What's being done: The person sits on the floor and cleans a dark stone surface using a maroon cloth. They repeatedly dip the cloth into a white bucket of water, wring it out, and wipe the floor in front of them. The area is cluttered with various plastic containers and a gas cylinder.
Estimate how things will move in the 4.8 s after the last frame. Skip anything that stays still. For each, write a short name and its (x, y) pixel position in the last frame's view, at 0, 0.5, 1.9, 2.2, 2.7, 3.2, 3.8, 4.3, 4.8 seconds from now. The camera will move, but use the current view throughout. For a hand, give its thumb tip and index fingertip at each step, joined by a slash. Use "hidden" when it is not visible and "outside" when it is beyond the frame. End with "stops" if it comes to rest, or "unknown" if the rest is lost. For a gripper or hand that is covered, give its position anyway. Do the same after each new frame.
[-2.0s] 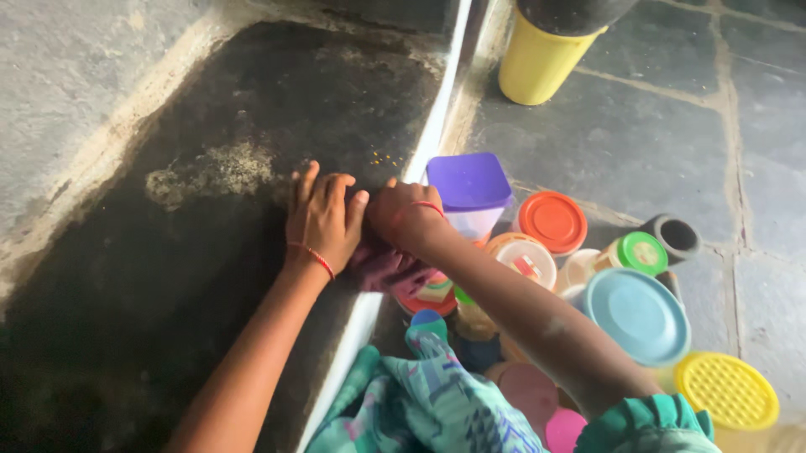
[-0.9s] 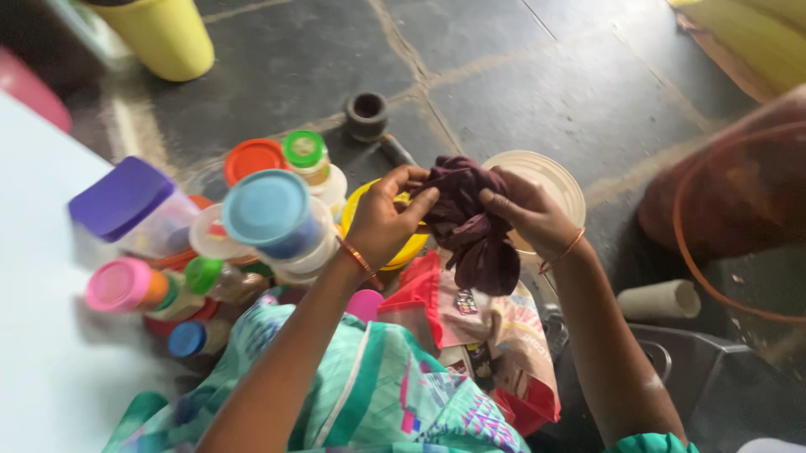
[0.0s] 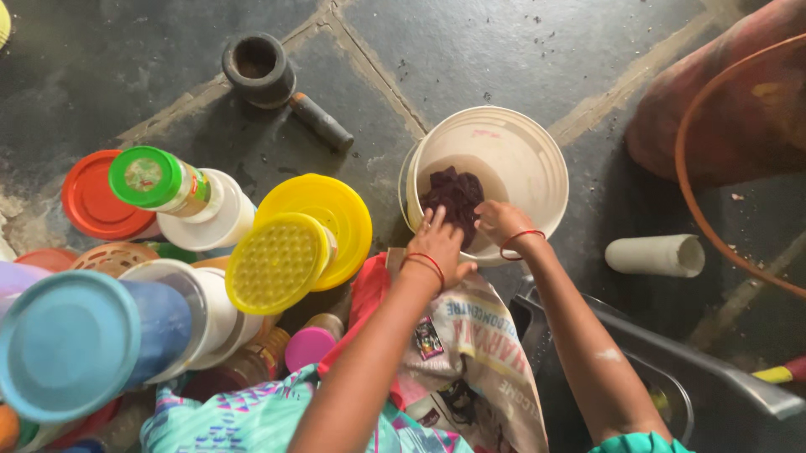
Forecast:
maroon cloth: (453, 201) (461, 200) (473, 202) (465, 200) (464, 173) (571, 126) (496, 165) (515, 161) (503, 153)
left hand: (471, 266)/(456, 232) (458, 270)/(452, 260) (464, 269)/(455, 254) (463, 271)/(455, 256) (469, 253)/(452, 223) (490, 179)/(471, 162) (483, 173)/(481, 158) (527, 191)/(502, 131) (528, 153)/(503, 124)
right hand: (476, 225)/(478, 211) (439, 228)/(438, 210) (456, 219)/(450, 202) (460, 226)/(456, 219) (496, 160)/(504, 156) (678, 113)/(697, 106) (511, 186)/(521, 160) (514, 178)/(534, 128) (548, 134)/(499, 130)

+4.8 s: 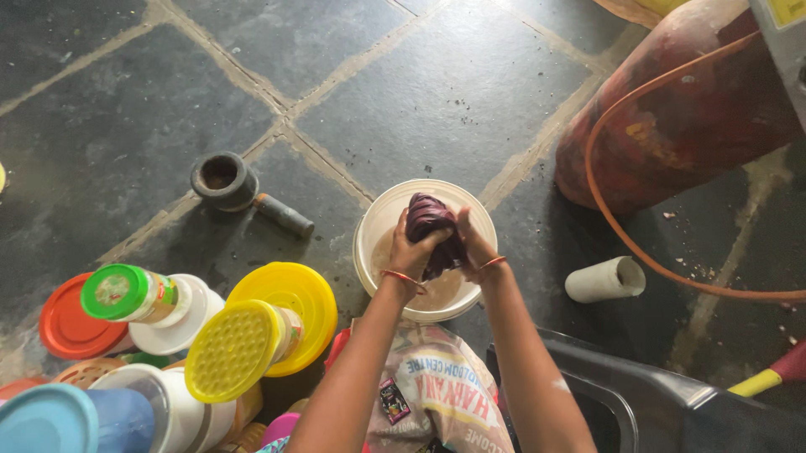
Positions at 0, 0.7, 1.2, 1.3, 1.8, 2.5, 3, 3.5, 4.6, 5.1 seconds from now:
maroon cloth: (433, 230) (434, 232) (432, 223) (434, 226) (438, 234) (444, 219) (421, 214) (447, 266) (464, 207) (467, 205)
left hand: (449, 230)/(429, 206) (444, 191)/(445, 187) (438, 222)/(430, 215) (437, 225)/(430, 220) (436, 187)/(460, 179) (449, 223)/(432, 205) (420, 196)/(419, 225) (443, 219)/(498, 198) (463, 217)/(457, 196) (471, 217)/(457, 193)
right hand: (467, 212)/(432, 208) (435, 235)/(420, 241) (410, 261)/(419, 238) (412, 265)/(425, 240) (455, 231)/(419, 247) (418, 260)/(427, 241) (404, 267)/(430, 252) (462, 270)/(411, 281) (430, 252)/(432, 246) (425, 257)/(443, 232)

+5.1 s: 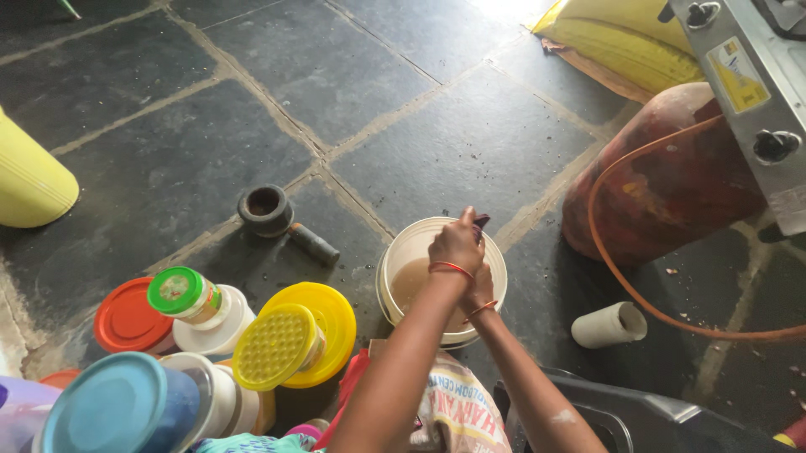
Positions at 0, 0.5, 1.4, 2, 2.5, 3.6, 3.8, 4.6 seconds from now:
maroon cloth: (479, 226) (348, 313) outside hidden hidden outside outside outside
left hand: (481, 234)/(470, 213) (319, 290)/(316, 273) unknown
right hand: (439, 273)/(456, 252) (360, 343)/(363, 308) outside unknown

